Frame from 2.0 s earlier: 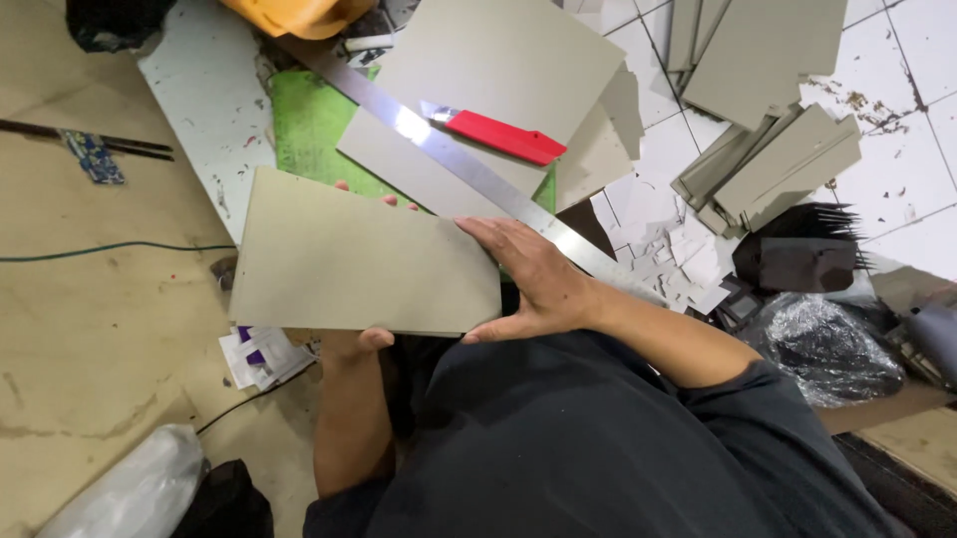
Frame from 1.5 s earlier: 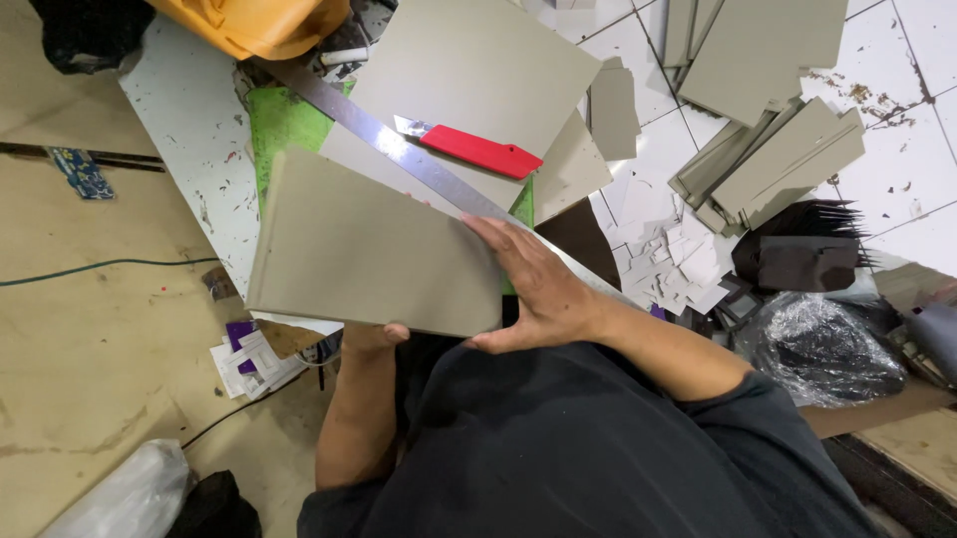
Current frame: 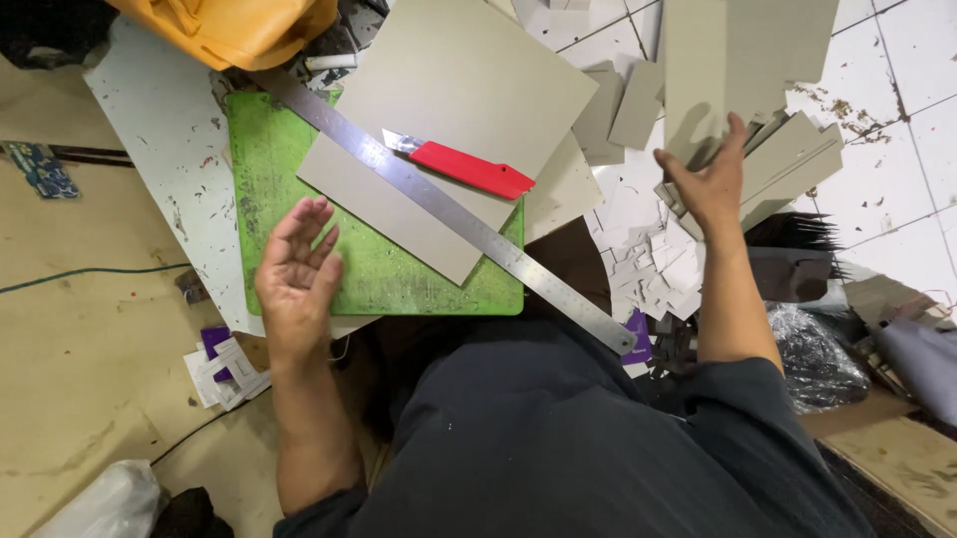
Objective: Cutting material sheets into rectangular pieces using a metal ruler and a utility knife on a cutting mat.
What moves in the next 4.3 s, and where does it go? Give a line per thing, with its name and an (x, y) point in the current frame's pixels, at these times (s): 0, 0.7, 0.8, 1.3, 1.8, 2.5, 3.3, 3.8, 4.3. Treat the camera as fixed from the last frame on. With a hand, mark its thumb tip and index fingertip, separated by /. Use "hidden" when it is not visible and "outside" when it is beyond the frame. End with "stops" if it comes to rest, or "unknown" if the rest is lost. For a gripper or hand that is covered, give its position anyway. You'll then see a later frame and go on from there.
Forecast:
stack of narrow grey cardboard pieces: (703, 75) (717, 110) (716, 116) (734, 95) (717, 104) (416, 193) (413, 216) (396, 270) (415, 270)
large grey cardboard sheets: (452, 120) (452, 120) (452, 120) (452, 120) (452, 120) (452, 120) (452, 120) (388, 182) (387, 187)
left hand: (338, 259)/(307, 204) (363, 209)/(319, 171) (367, 214)/(325, 178) (372, 213)/(332, 180) (372, 212)/(335, 182) (311, 183)/(287, 160) (364, 183)/(318, 163) (332, 250)/(302, 200) (337, 252)/(303, 204)
right hand: (653, 152)/(730, 113) (663, 182)/(751, 114) (657, 185)/(748, 116) (683, 180)/(769, 113) (674, 187)/(753, 121) (465, 291)/(487, 192) (461, 220)/(471, 177) (468, 332)/(441, 219) (525, 302)/(488, 222)

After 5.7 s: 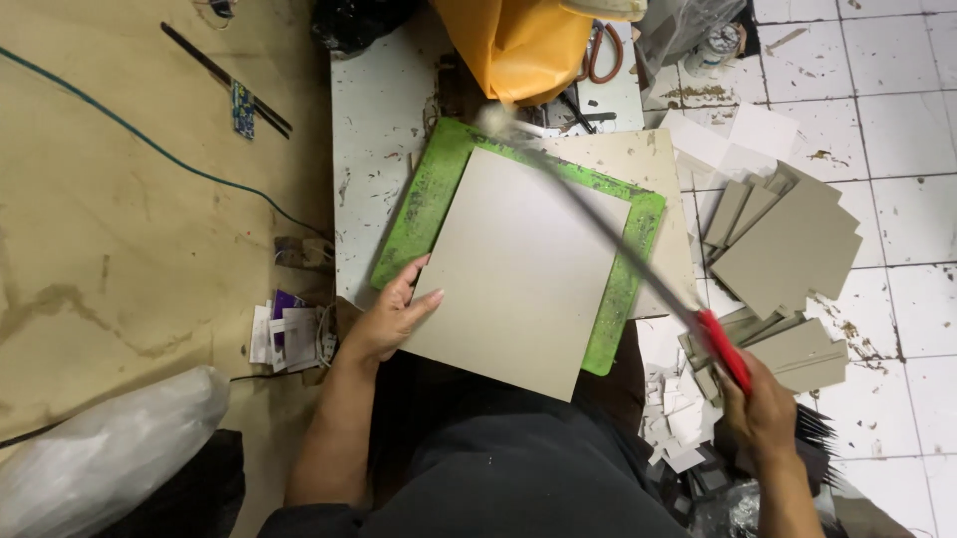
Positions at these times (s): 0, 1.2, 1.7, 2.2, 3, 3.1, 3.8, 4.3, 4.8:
stack of narrow grey cardboard pieces: (496, 341) (498, 332) (501, 338) (529, 306) (522, 284) (522, 286) (549, 310) (620, 170) hidden
large grey cardboard sheets: (520, 262) (520, 252) (522, 261) (527, 203) (496, 238) (492, 246) (516, 246) (498, 249) (498, 249)
long metal ruler: (621, 247) (633, 59) (635, 79) stops
red utility knife: (722, 348) (657, 86) hidden hidden hidden hidden hidden (556, 225) (556, 225)
left hand: (440, 294)/(432, 255) (438, 285)/(434, 259) (442, 292)/(433, 261) (421, 283)/(406, 246) (419, 277)/(414, 273) (418, 278)/(417, 275) (519, 244)/(511, 204) (702, 208)/(687, 164) unknown
right hand: (730, 375)/(731, 348) (653, 127)/(661, 108) (670, 136)/(670, 124) (599, 286)/(614, 235) (589, 282)/(599, 264) (590, 287)/(599, 273) (691, 344)/(685, 354) (637, 249)/(638, 253) (574, 221)/(582, 220)

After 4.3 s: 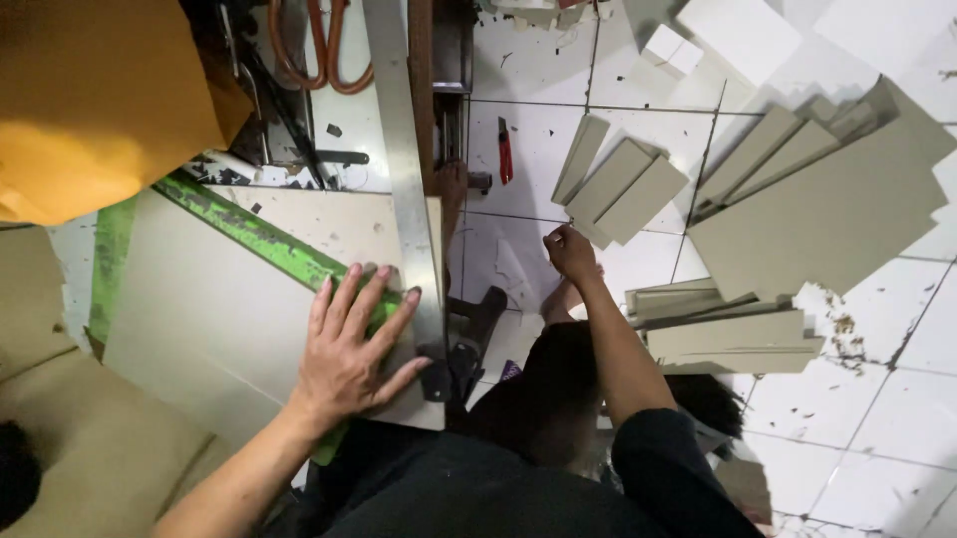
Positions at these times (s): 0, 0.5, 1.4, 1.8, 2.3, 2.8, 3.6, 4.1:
red utility knife: (505, 151) (505, 151) (582, 157) (494, 490) outside outside outside outside
small black and metal blade slider: hidden hidden hidden (459, 415) outside hidden hidden hidden
short dull knife blade: (502, 126) (502, 126) (564, 100) (458, 329) (164, 536) (195, 491) outside hidden
right hand: (542, 238)/(550, 237) (508, 162)/(523, 158) (571, 149)/(562, 148) (508, 408)/(458, 408) outside outside outside outside

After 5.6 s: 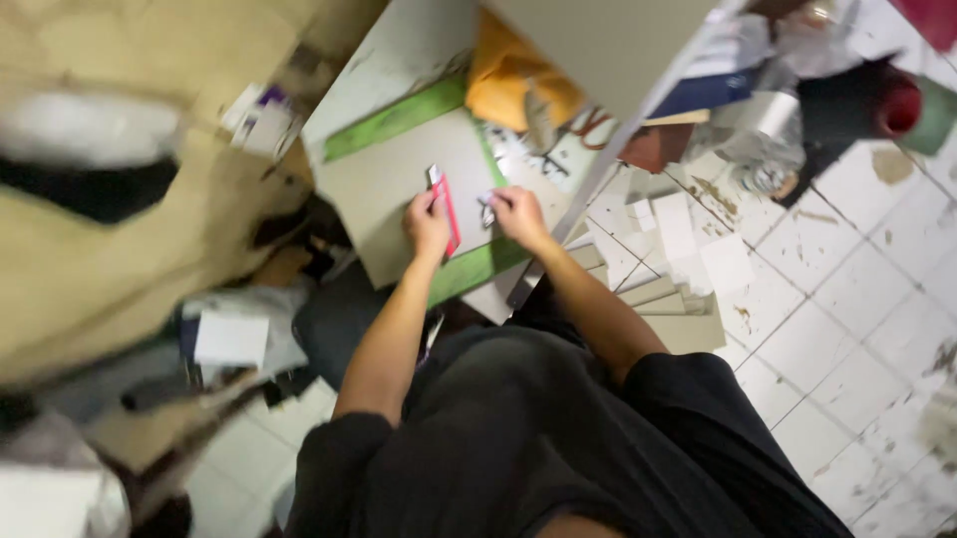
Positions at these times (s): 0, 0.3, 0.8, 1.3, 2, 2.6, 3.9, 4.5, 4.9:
red utility knife: (444, 211) (447, 203) (458, 237) (451, 228) (441, 215) stops
clear plastic blade case: hidden hidden hidden outside (554, 224) (457, 288) (432, 283) (421, 287) (427, 289)
long silver knife blade: hidden hidden hidden hidden hidden hidden (506, 265) (471, 190) (473, 190)
left hand: (439, 198)/(435, 194) (447, 197)/(436, 191) (449, 229)/(426, 201) (483, 210)/(456, 209) (520, 261)/(513, 263) (454, 296)/(453, 284) (429, 296)/(421, 282) (432, 295)/(429, 287) (434, 292)/(428, 279)
right hand: (491, 198)/(490, 192) (589, 166)/(587, 162) outside outside/(800, 5) (588, 205)/(583, 210) (477, 292)/(470, 274) (515, 253)/(517, 251) (496, 207)/(504, 203) (480, 225)/(478, 217)

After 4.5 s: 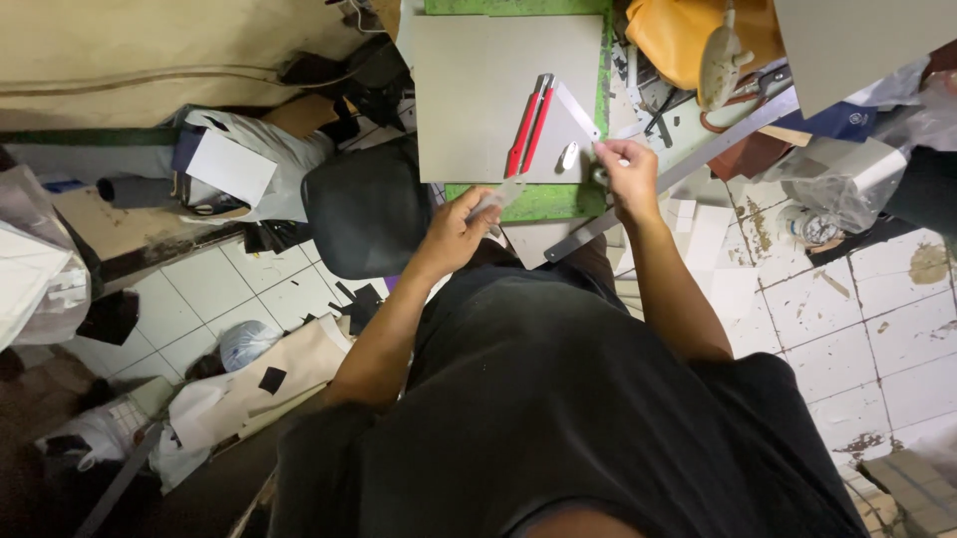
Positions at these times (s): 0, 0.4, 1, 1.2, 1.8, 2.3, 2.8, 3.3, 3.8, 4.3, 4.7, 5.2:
clear plastic blade case: (498, 199) (505, 204) (501, 200) (511, 207) (550, 226) (556, 236) (576, 231) (654, 239) (649, 213) (887, 155) outside hidden
short dull knife blade: hidden hidden (628, 141) (629, 128) (609, 255) (592, 241) hidden hidden hidden hidden hidden hidden
left hand: (507, 212)/(506, 202) (512, 210)/(511, 193) (509, 211)/(511, 198) (517, 213)/(527, 203) (555, 230)/(562, 217) (562, 245)/(571, 230) (580, 238)/(591, 223) (622, 249)/(642, 242) (646, 233)/(655, 202) (689, 217)/(696, 172) (708, 197)/(692, 174) (671, 183)/(655, 166)
right hand: (597, 143)/(605, 142) (587, 157)/(588, 147) (627, 145)/(634, 128) (642, 129)/(641, 112) (639, 255)/(629, 257) (629, 243)/(627, 252) (661, 197)/(655, 198) (732, 200)/(714, 198) (679, 211)/(668, 198) (895, 178)/(900, 180) outside outside

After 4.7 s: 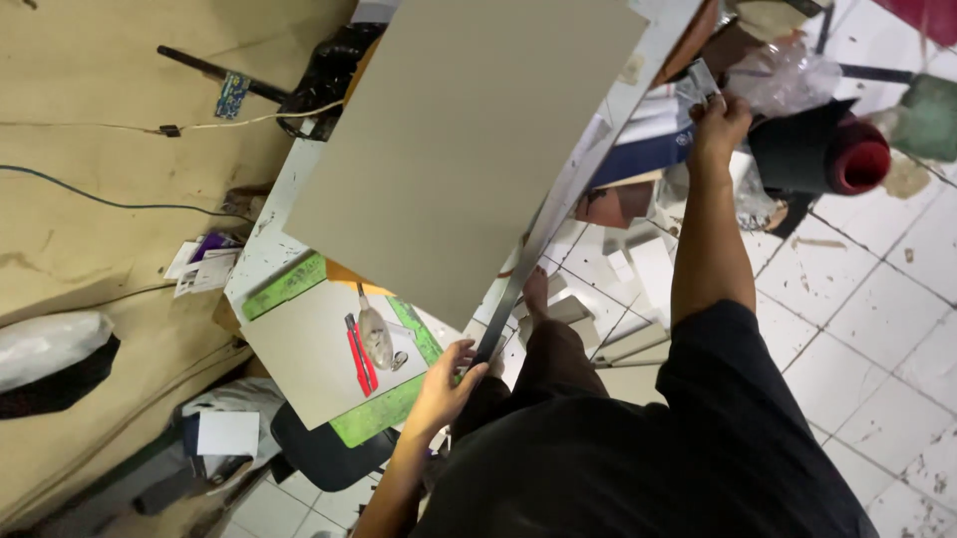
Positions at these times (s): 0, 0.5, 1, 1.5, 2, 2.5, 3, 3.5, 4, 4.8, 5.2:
stack of narrow grey cardboard pieces: hidden hidden hidden hidden hidden hidden (307, 366) (307, 366) (308, 366) (303, 379) (306, 391)
large grey cardboard sheets: (329, 351) (329, 351) (329, 351) (329, 351) (329, 351) (329, 351) (329, 351) (329, 351) (328, 354) (320, 367) (323, 375)
red utility knife: (360, 356) (360, 356) (360, 356) (360, 356) (360, 356) (360, 356) (360, 356) (360, 356) (419, 353) (428, 373) (435, 366)
long silver knife blade: (404, 310) (404, 310) (404, 310) (404, 310) (404, 310) (404, 310) (462, 322) stops
left hand: (484, 367)/(475, 344) (457, 364)/(450, 347) (317, 319)/(307, 307) (314, 301)/(304, 286) (314, 296)/(303, 282) (318, 295)/(304, 280) (320, 302)/(308, 287) (318, 312)/(301, 296) (320, 331)/(295, 298) (307, 357)/(277, 313) (297, 378)/(267, 321)
right hand: (720, 94)/(717, 95) (668, 122)/(671, 119) (500, 324)/(499, 317) (413, 370)/(406, 349) (406, 359)/(412, 354) (410, 329)/(425, 314) (465, 341)/(478, 334) (395, 370)/(411, 358) (410, 365)/(421, 370) (412, 386)/(421, 377) (416, 380)/(429, 369)

